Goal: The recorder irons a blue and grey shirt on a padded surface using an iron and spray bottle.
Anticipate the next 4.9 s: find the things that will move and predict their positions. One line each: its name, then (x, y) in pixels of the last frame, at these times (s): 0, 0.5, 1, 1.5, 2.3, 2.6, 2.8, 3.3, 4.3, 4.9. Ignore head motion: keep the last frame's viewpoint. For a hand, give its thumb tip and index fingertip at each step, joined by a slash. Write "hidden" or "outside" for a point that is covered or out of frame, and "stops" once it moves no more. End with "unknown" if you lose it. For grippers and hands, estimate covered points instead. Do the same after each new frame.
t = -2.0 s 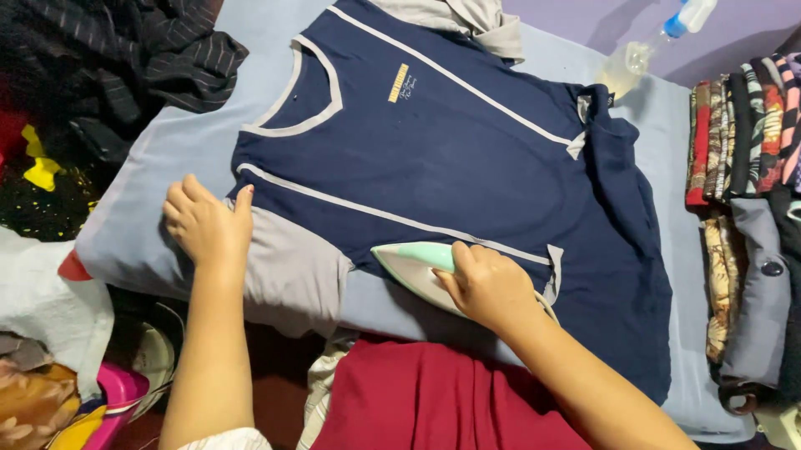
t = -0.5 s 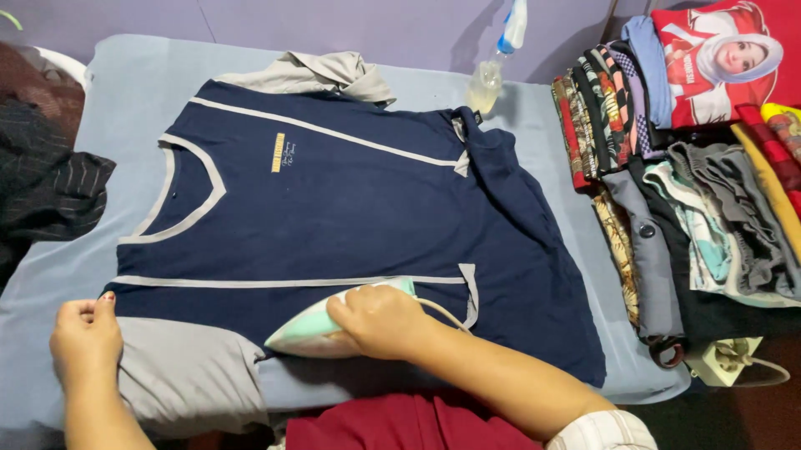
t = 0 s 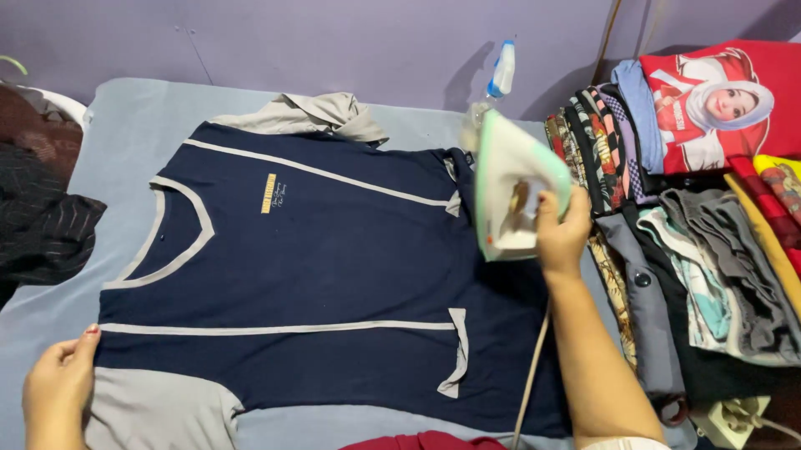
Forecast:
navy and grey shirt: (325, 256) (339, 264) (333, 268) (422, 262) (146, 272) (194, 291) (213, 284) (213, 284) (262, 268) (247, 273)
white and mint iron: (519, 190) (574, 131) (570, 157) stops
left hand: (94, 330)/(86, 351) (117, 326)/(106, 341) (135, 345)/(145, 342) (359, 430)/(347, 414) outside outside (15, 356)/outside (307, 297)/(271, 263) (434, 183)/(426, 164) (453, 196)/(449, 177)
right hand: (541, 196)/(549, 191) (587, 138)/(603, 137) (536, 198)/(557, 185) (264, 249)/(282, 204) (3, 36)/outside (143, 282)/(118, 273) (326, 283)/(314, 279) (444, 291)/(460, 269) (480, 417)/(458, 389) (476, 413)/(446, 397)

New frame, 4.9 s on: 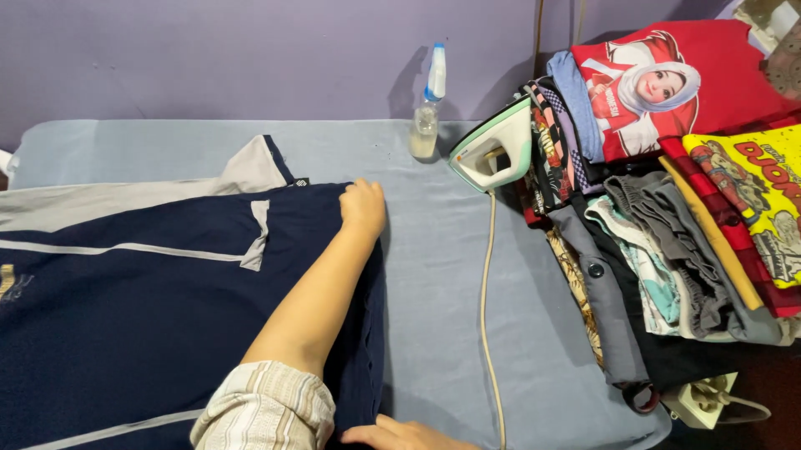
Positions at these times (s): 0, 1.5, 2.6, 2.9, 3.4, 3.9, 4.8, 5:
navy and grey shirt: (131, 325) (185, 290) (185, 290) (169, 294) (158, 303) (142, 327) stops
clear spray bottle with blue and white nozzle: (428, 112) (428, 112) (428, 112) (428, 112) (428, 112) (428, 112) (418, 134) (405, 204)
left hand: (377, 209)/(370, 190) (414, 279)/(400, 243) (207, 419)/(170, 389) (306, 439)/(306, 419) (317, 407)/(294, 389) (306, 383)/(291, 389) (300, 348)/(288, 329) (303, 340)/(287, 331)
right hand: outside/(348, 436) (458, 357)/(471, 327) (426, 382)/(431, 355) (452, 397)/(443, 382) (463, 382)/(460, 368) (407, 306)/(423, 274) (419, 110)/(436, 87) (409, 193)/(401, 155)

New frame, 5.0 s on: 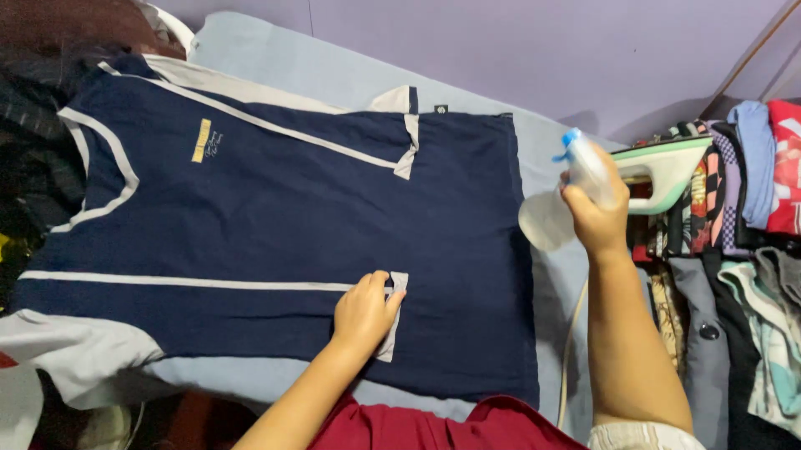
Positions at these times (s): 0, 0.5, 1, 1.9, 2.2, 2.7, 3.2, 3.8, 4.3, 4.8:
white and mint iron: (651, 177) (651, 177) (651, 177) (651, 177) (651, 177) (651, 177) (651, 177) (494, 348) (446, 333) (424, 338)
clear spray bottle with blue and white nozzle: (566, 198) (543, 374) outside outside (641, 282) (588, 133) (561, 133) stops
left hand: (398, 291)/(384, 276) (392, 303)/(376, 294) (375, 406)/(368, 388) (370, 393)/(360, 380) (384, 391)/(367, 376) (385, 383)/(374, 379) (380, 380)/(372, 375) (373, 378)/(365, 377) stops
right hand: (567, 187)/(575, 147) (541, 359)/(539, 326) (519, 444)/(525, 420) (629, 405)/(636, 387) (648, 244)/(666, 221) (598, 98)/(626, 86) (617, 205)/(649, 208) (509, 334)/(517, 311) (452, 329)/(462, 308) (427, 331)/(443, 318)

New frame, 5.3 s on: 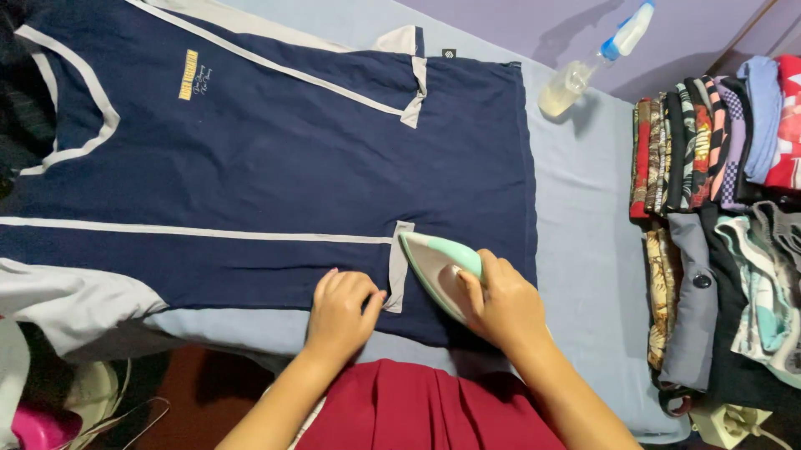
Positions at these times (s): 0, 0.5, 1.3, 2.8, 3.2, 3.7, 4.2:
white and mint iron: (451, 275) (453, 266) (490, 286) (470, 292) (474, 302) (469, 305) (467, 313)
left hand: (380, 293)/(371, 292) (317, 184)/(307, 184) (404, 229)/(397, 231) (385, 307)/(380, 311) (360, 296)/(351, 301) (286, 307)/(281, 296) (382, 325)/(375, 320)
right hand: (461, 273)/(476, 259) (459, 264)/(473, 244) (505, 282)/(517, 265) (474, 299)/(480, 269) (482, 310)/(482, 281) (478, 309)/(480, 280) (475, 320)/(478, 290)

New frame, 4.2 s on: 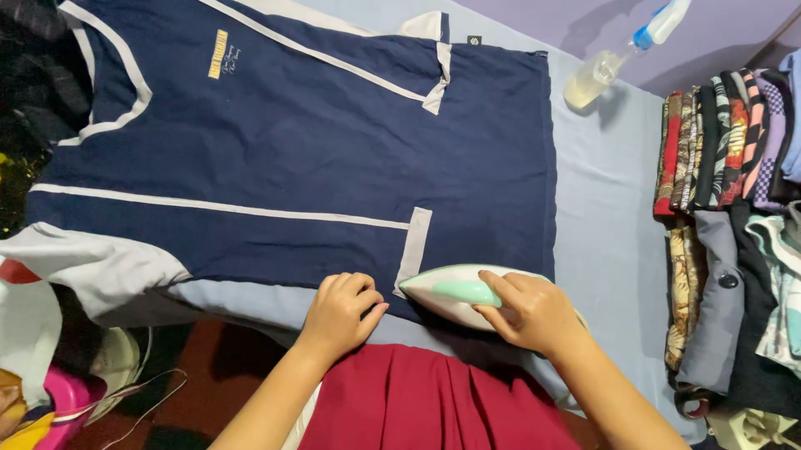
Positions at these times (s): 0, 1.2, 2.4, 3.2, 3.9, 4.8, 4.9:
white and mint iron: (469, 296) (480, 286) (493, 311) (503, 300) (570, 274) (627, 283) (626, 289)
left hand: (386, 308)/(379, 302) (297, 280)/(291, 273) (403, 282)/(398, 266) (379, 267)/(358, 221) (370, 185)/(338, 146) (511, 351)/(535, 322) (520, 348)/(541, 326)
right hand: (478, 305)/(482, 274) (483, 284)/(498, 260) (500, 316)/(511, 288) (497, 310)/(511, 282) (576, 255)/(596, 252) (647, 265)/(666, 269) (649, 270)/(666, 273)

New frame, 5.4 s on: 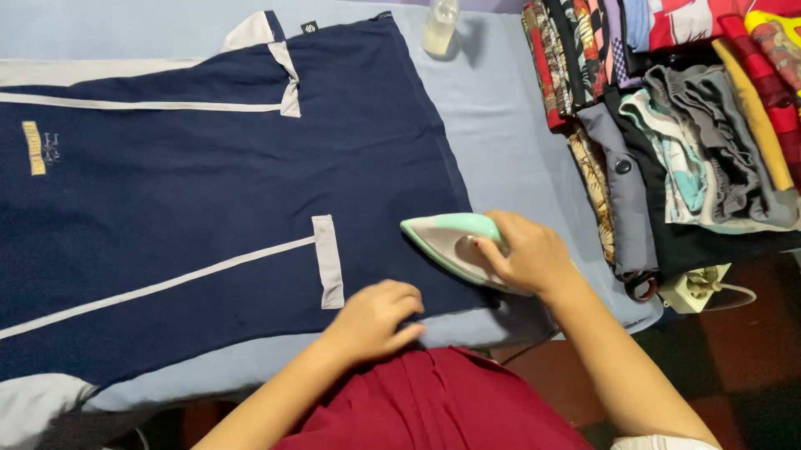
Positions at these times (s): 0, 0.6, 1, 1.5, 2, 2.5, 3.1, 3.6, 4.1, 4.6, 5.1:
white and mint iron: (466, 250) (448, 289) (440, 223) (438, 197) (311, 198) (385, 189) (324, 197) (345, 187) (502, 180) (428, 193) (497, 198)
left hand: (418, 333)/(417, 315) (354, 324)/(356, 309) (398, 327)/(399, 292) (255, 170)/(226, 143) (207, 170)/(187, 149) (95, 207)/(36, 197) (205, 204)/(156, 183) (189, 203)/(152, 183) (275, 204)/(222, 179) (349, 214)/(326, 175) (326, 228)/(303, 185)
right hand: (476, 241)/(486, 221) (451, 287)/(480, 277) (442, 200)/(469, 200) (434, 182)/(460, 179) (296, 193)/(322, 177) (375, 176)/(403, 170) (311, 190)/(335, 173) (333, 173)/(363, 163) (509, 154)/(533, 154) (430, 176)/(450, 171) (501, 174)/(523, 174)

